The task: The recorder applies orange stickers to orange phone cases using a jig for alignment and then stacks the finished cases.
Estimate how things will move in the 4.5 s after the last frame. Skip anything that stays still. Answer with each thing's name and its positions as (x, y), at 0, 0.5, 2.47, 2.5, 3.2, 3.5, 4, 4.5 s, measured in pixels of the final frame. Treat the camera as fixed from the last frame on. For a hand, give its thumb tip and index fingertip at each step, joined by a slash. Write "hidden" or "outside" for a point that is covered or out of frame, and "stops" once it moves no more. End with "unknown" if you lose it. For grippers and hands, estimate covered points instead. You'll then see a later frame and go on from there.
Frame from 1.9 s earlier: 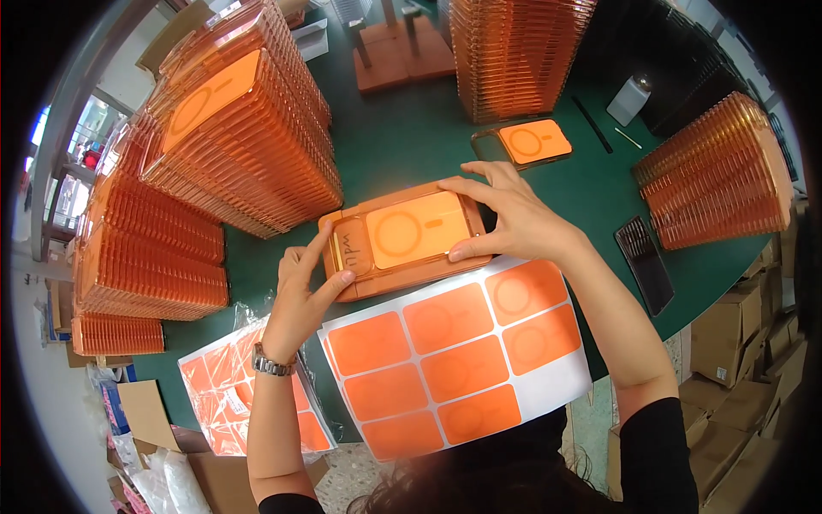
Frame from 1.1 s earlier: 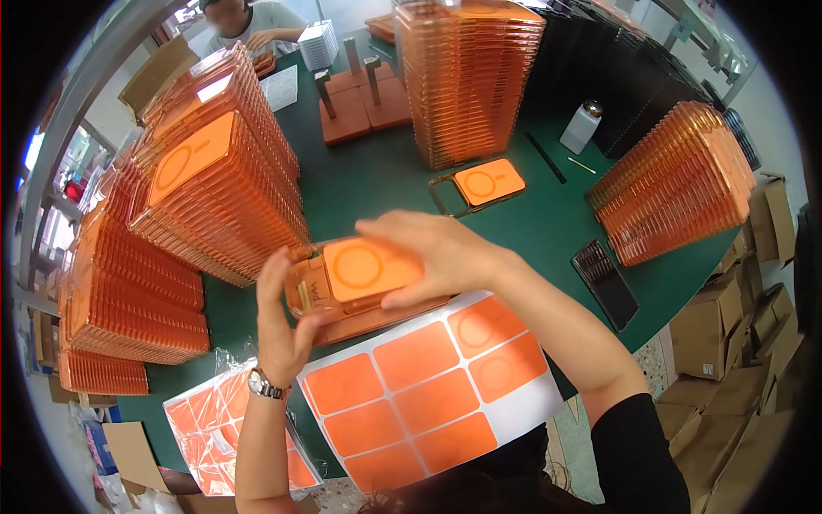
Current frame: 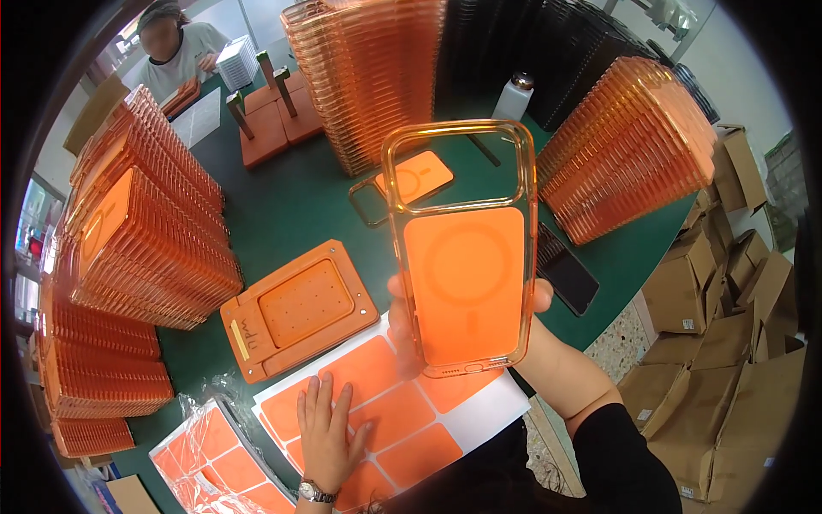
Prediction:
clear orange phone case: (461, 251) (458, 236) (416, 187) stops
orange rectangular sticker: (456, 379) (456, 379) (448, 379) (448, 378) (464, 394) (327, 353) (284, 311) (293, 305)
left hand: (368, 425)/(347, 387) (370, 424)/(347, 387) (399, 361)/(409, 332) (399, 361)/(409, 332) (413, 360)/(415, 331) (397, 422)/(407, 397) (70, 303)/(63, 282) (75, 297)/(74, 282)
right hand: (554, 293)/(383, 283) (566, 274)/(388, 265) (461, 374)/(450, 361) (462, 379)/(450, 366) (497, 379)/(498, 372) (356, 356)/(344, 342) (311, 346)/(308, 334) (291, 333)/(299, 332)

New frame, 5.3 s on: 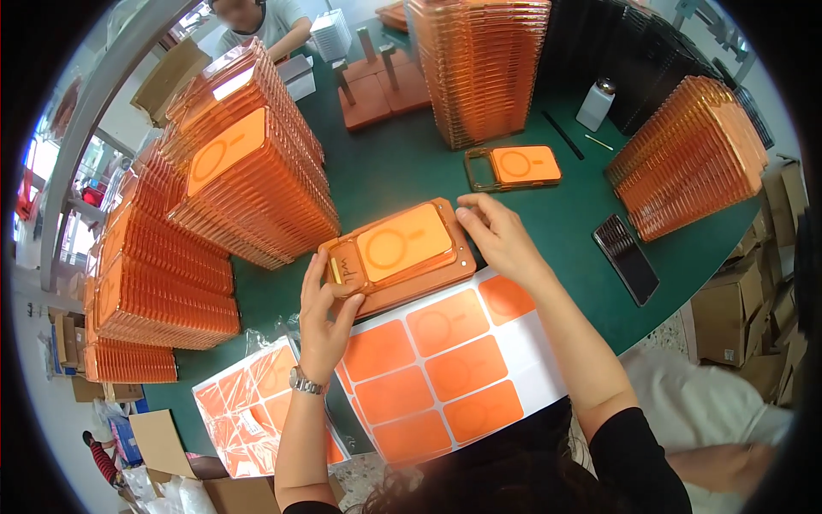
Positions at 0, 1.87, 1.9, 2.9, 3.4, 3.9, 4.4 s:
clear orange phone case: (390, 247) (508, 165) (507, 165) (519, 163) stops
left hand: (355, 297)/(350, 289) (430, 370)/(429, 336) (431, 369)/(431, 337) (456, 337)/(470, 308) (467, 329)/(474, 305) (476, 330)/(479, 299) (477, 332)/(479, 296)
right hand: (462, 209)/(464, 203) (529, 189)/(516, 139) (528, 189)/(515, 140) (508, 291)/(491, 284) (495, 298)/(488, 296) (506, 296)/(491, 294) (510, 309)/(499, 304)

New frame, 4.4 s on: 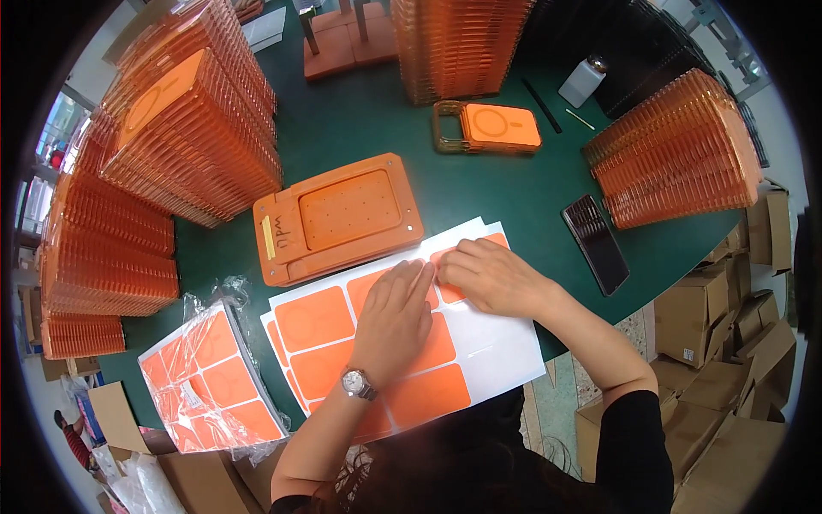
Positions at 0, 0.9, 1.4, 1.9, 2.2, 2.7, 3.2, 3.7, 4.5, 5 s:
clear orange phone case: (157, 100) (157, 100) (157, 100) (157, 100) (156, 103) (131, 104) (253, 211) (221, 214) (255, 213) (336, 208)
orange rectangular sticker: (466, 269) (467, 271) (510, 268) (342, 205) (341, 206) (342, 209) (348, 208) (336, 210) (344, 211) hidden
left hand: (423, 306)/(427, 266) (423, 308)/(437, 265) (431, 306)/(434, 267) (84, 193)/(85, 173) (116, 161)/(117, 145) (76, 187)/(79, 168) (206, 273)/(206, 263) (184, 280)/(188, 270) (213, 276)/(215, 265) (299, 266)/(290, 249)
right hand: (461, 283)/(448, 277) (469, 271)/(456, 263) (528, 244)/(527, 236) (360, 258)/(345, 229) (348, 258)/(348, 235) (338, 245)/(344, 246) (363, 204)/(375, 210) (333, 236)/(335, 230) (337, 149)/(326, 147) (397, 159)/(402, 172)

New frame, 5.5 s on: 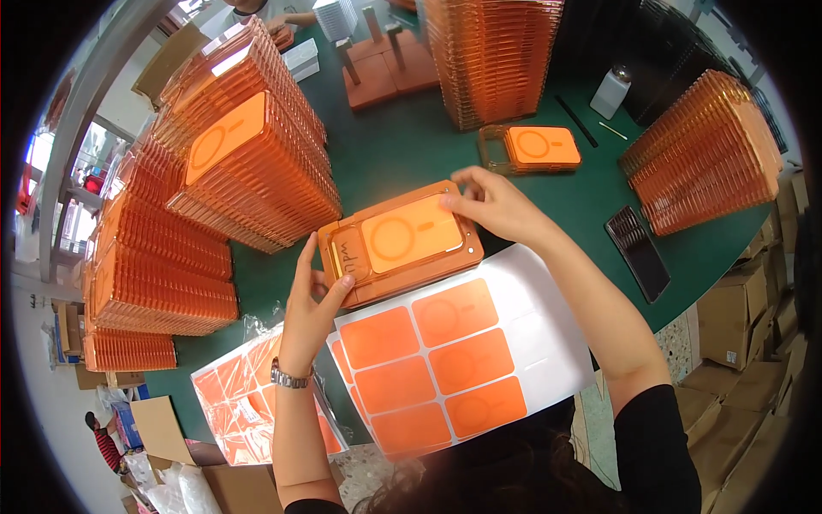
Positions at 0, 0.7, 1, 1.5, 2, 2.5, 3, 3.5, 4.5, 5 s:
clear orange phone case: (398, 236) (384, 238) (517, 130) (527, 150) (534, 148) stops
clear orange phone case: (220, 141) (220, 141) (220, 141) (220, 141) (220, 141) (220, 141) (220, 141) (220, 141) (241, 238) (392, 232)
orange rectangular sticker: (485, 406) (485, 406) (485, 406) (485, 406) (477, 407) (479, 414) (524, 360) (408, 240) (413, 233) hidden
left hand: (349, 278)/(316, 239) (353, 284)/(311, 225) (393, 361)/(377, 308) (424, 362)/(432, 338) (450, 355)/(459, 329) (459, 360)/(458, 329) (459, 371)/(459, 342) (170, 209)/(161, 189) (195, 307)/(202, 300) (347, 279)/(340, 267)
right hand: (442, 199)/(457, 198) (424, 271)/(390, 199) (546, 162)/(536, 102) (558, 175)/(541, 126) (476, 416)/(469, 397) (488, 399)/(481, 392) (514, 373)/(516, 366) (424, 285)/(420, 272) (400, 266)/(403, 264) (486, 186)/(484, 187)

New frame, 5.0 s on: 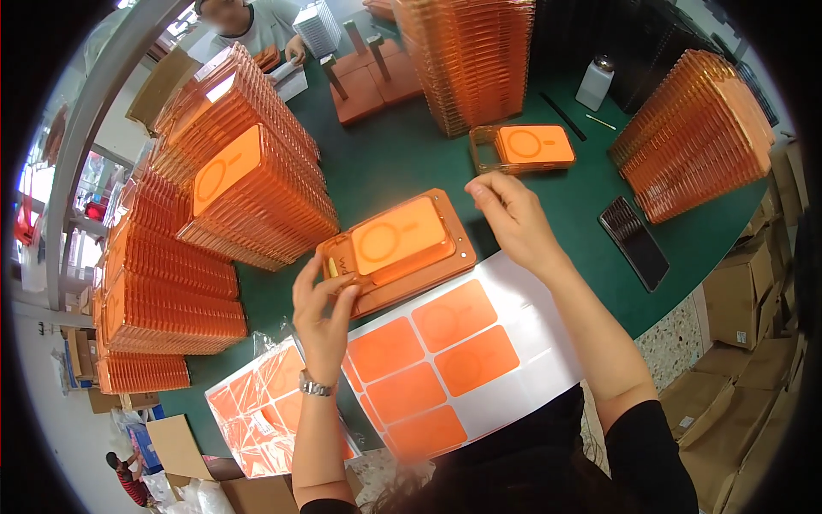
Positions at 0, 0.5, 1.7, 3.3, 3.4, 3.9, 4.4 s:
clear orange phone case: (388, 240) (393, 245) (398, 211) (528, 140) stops
orange rectangular sticker: (477, 360) (477, 360) (477, 360) (477, 360) (471, 364) (472, 364) (484, 378)
left hand: (349, 289)/(342, 278) (343, 288)/(311, 258) (352, 281)/(284, 229) (412, 353)/(420, 334) (428, 343)/(441, 319) (437, 335)/(432, 300) (442, 342)/(441, 310)
right hand: (475, 188)/(474, 190) (430, 196)/(443, 210) (435, 239)/(402, 159) (513, 303)/(497, 286) (484, 361)/(470, 348) (473, 353)/(468, 343) (504, 376)/(506, 369)

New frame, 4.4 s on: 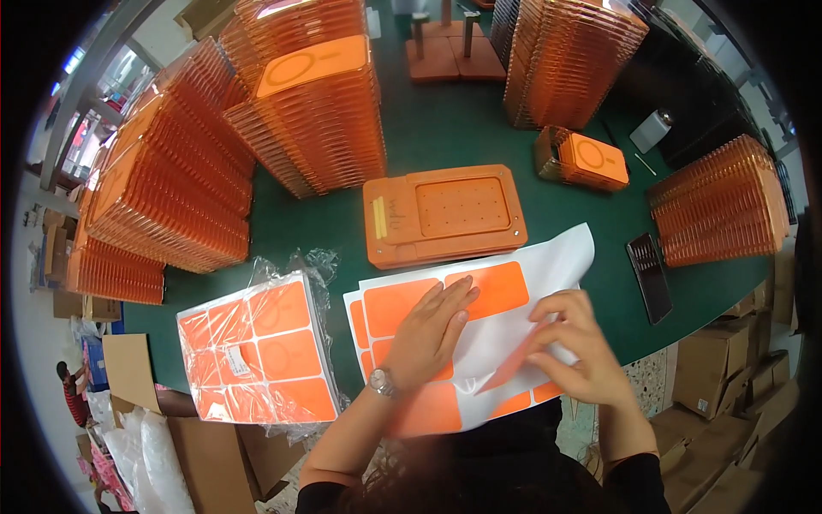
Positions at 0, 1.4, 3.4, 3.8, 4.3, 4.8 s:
clear orange phone case: (301, 69) (295, 64) (438, 212) (602, 164) (646, 216) (604, 146)
orange rectangular sticker: (514, 359) (453, 208) hidden (594, 187) (635, 242) hidden
left hand: (465, 316)/(471, 285) (219, 118)/(222, 105) (395, 254)/(388, 182) (448, 333)/(419, 213) unknown
right hand: (532, 362)/(536, 354) (456, 236)/(464, 235) (458, 253)/(447, 172) (647, 200)/(563, 140) (697, 273)/(617, 181) (618, 205)/(618, 134)

